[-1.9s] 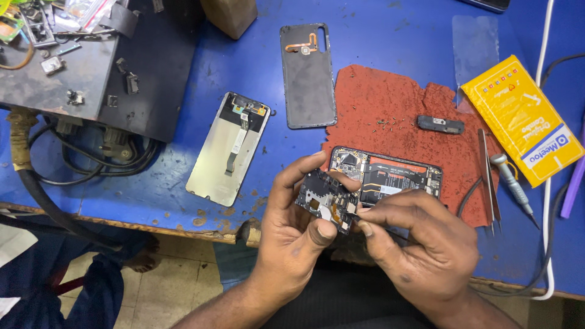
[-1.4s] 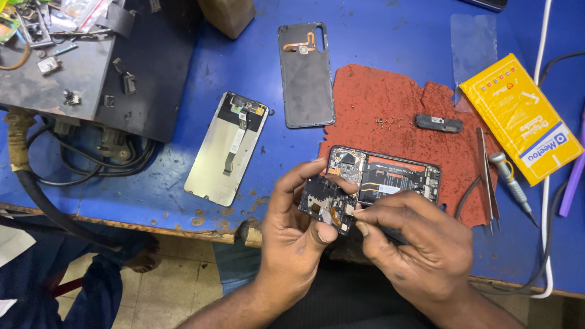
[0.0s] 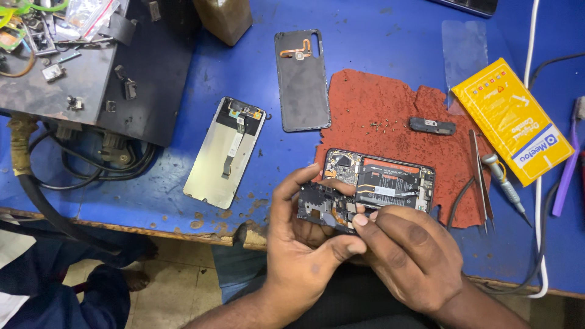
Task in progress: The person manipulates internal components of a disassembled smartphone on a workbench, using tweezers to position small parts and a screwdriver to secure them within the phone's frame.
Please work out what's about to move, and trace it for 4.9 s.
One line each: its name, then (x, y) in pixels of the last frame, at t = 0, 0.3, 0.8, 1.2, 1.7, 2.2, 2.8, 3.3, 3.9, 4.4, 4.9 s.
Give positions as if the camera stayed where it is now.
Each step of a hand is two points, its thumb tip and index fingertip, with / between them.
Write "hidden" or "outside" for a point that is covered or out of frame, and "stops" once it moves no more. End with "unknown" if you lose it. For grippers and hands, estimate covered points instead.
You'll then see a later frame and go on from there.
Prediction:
right hand: (360, 237)/(365, 219) (354, 234)/(366, 215) (354, 229)/(369, 213) (359, 223)/(369, 214) (354, 226)/(369, 212) (359, 219)/(374, 208) (364, 221)/(376, 207) (353, 230)/(372, 213) (355, 228)/(373, 214) (359, 226)/(375, 213) (361, 224)/(375, 212)

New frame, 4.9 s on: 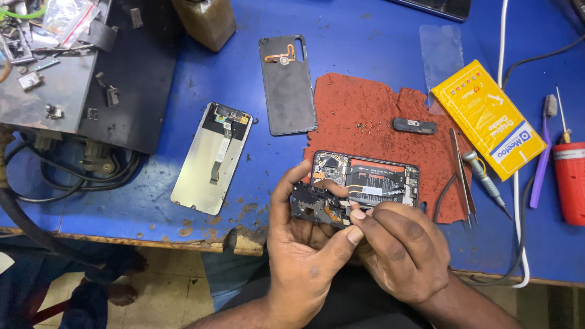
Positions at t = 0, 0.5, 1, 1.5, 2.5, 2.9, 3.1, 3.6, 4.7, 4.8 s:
black motherboard cover plate: (319, 205) (316, 206) (313, 202) (328, 193) (264, 174) (262, 173) (262, 174) (264, 174) (294, 179) (301, 180)
small orange flex cable: (331, 213) (329, 214) (325, 212) (306, 203) (273, 187) (270, 185) (270, 186) (272, 186) (295, 191) (300, 193)
flat silver cutter blade: (363, 207) (360, 206) hidden hidden (432, 165) stops
left hand: (354, 235)/(307, 168) (351, 233)/(303, 166) (345, 234)/(297, 162) (350, 231)/(321, 146) (285, 203)/(252, 132) (282, 202)/(253, 133) (283, 202)/(254, 133) (283, 203)/(258, 134) (282, 189)/(303, 147) (286, 185)/(311, 150)
right hand: (349, 225)/(363, 211) (346, 226)/(357, 209) (359, 206)/(369, 199) (425, 174)/(423, 161) (345, 197)/(342, 194) (341, 195)/(340, 189) (347, 193)/(344, 181) (348, 201)/(335, 181) (400, 178)/(400, 167) (394, 184)/(392, 172)

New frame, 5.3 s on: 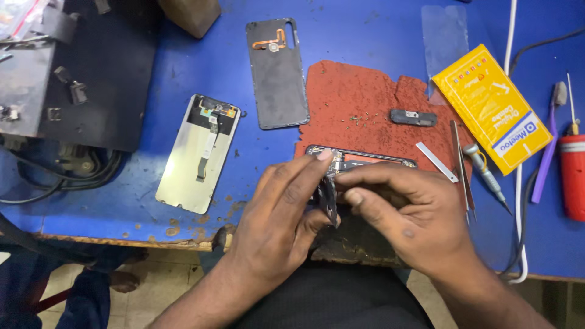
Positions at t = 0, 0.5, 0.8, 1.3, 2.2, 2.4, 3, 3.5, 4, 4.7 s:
black motherboard cover plate: (329, 194) (318, 191) (322, 198) (297, 195) (301, 198) (299, 196) (291, 190) (297, 192) (293, 191) (287, 193)
small orange flex cable: hidden hidden hidden (304, 211) hidden hidden (302, 199) (308, 203) (304, 202) (299, 203)
flat silver cutter blade: (437, 162) (437, 162) (437, 162) (437, 162) (437, 162) (437, 162) (437, 162) (385, 185) (322, 212) (315, 215)
left hand: (337, 216)/(323, 154) (326, 218)/(326, 154) (320, 213)/(324, 165) (306, 234)/(312, 167) (328, 218)/(305, 175) (325, 216)/(302, 173) (314, 212)/(287, 151) (317, 213)/(300, 165) (315, 217)/(296, 165) (316, 213)/(287, 169)
right hand: (354, 197)/(345, 180) (344, 207)/(341, 188) (352, 204)/(348, 190) (350, 215)/(354, 198) (318, 220)/(325, 203) (316, 213)/(324, 198) (447, 152)/(452, 145) (383, 210)/(379, 190) (336, 216)/(340, 205) (325, 227)/(331, 215)

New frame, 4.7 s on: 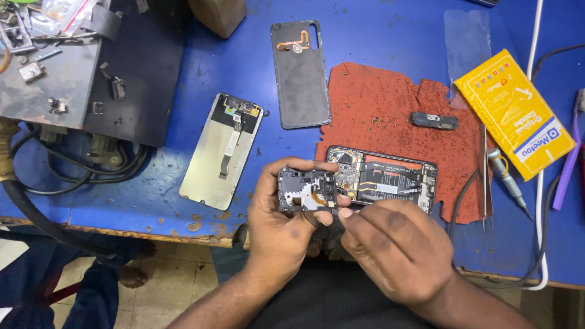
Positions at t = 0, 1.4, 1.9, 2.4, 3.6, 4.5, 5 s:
black motherboard cover plate: (306, 190) (310, 192) (305, 187) (301, 183) (318, 194) (321, 253) (293, 213)
small orange flex cable: (318, 200) (323, 202) (319, 198) (314, 195) (352, 198) (350, 192) (313, 160)
flat silver cutter blade: (335, 211) hidden (336, 206) hidden (446, 165) stops
left hand: (335, 209)/(306, 166) (340, 214)/(311, 164) (333, 210)/(306, 162) (328, 204)/(305, 156) (340, 222)/(321, 165) (346, 216)/(337, 204) (314, 204)/(313, 188)
right hand: (344, 224)/(352, 211) (349, 213)/(358, 207) (342, 216)/(350, 203) (375, 190)/(386, 183) (366, 200)/(364, 192) (369, 199)/(360, 196) (400, 186)/(394, 173)

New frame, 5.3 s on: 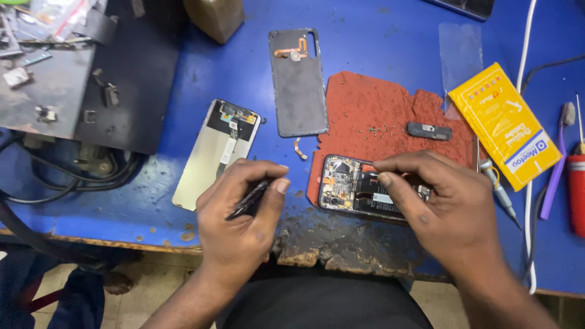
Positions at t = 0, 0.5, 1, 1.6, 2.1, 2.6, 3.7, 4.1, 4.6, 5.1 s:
black motherboard cover plate: (250, 199) (227, 204) (274, 219) (332, 250) (300, 231) hidden (319, 236) (333, 245) (328, 246) (343, 259)
small orange flex cable: (299, 149) hidden hidden (353, 193) (337, 194) (342, 192) (345, 196) (359, 199) (376, 192) (347, 196)
left hand: (284, 181)/(279, 170) (263, 185)/(258, 176) (303, 200)/(298, 188) (352, 217)/(343, 196) (312, 223)/(322, 193) (308, 231)/(330, 194) (327, 223)/(332, 199) (349, 222)/(345, 201) (344, 230)/(343, 203) (334, 252)/(348, 217)
right hand: (388, 179)/(383, 165) (304, 176)/(287, 148) (387, 167)/(372, 160) (367, 198)/(362, 180) (414, 175)/(418, 154) (387, 191)/(387, 175) (388, 191)/(387, 178) (377, 219)/(378, 195) (387, 203)/(387, 179) (355, 200)/(357, 184)

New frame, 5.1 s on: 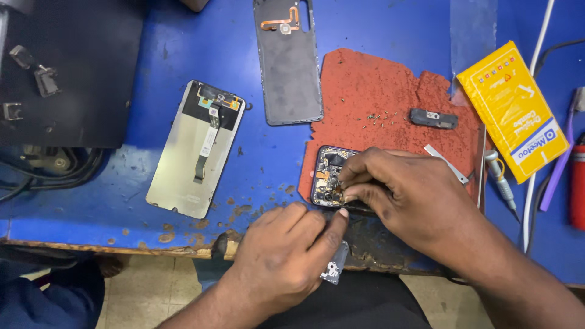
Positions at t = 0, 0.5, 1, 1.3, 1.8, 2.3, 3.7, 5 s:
black motherboard cover plate: (335, 261) (334, 258) (335, 259) (334, 258) (337, 260) (283, 270) (339, 301) (353, 203)
small orange flex cable: (341, 195) (335, 196) (328, 197) (328, 197) (328, 197) (328, 197) (328, 197) hidden
left hand: (325, 253)/(341, 216) (325, 254)/(342, 206) (325, 249)/(341, 203) (327, 248)/(338, 204) (330, 249)/(338, 207) (297, 256)/(297, 218) (323, 287)/(338, 256) (326, 226)/(333, 183)
right hand: (348, 195)/(351, 177) (342, 195)/(340, 177) (366, 190)/(360, 173) (356, 202)/(342, 182) (346, 213)/(331, 184) (443, 129)/(440, 116) (375, 295)/(375, 255) (349, 247)/(365, 206)

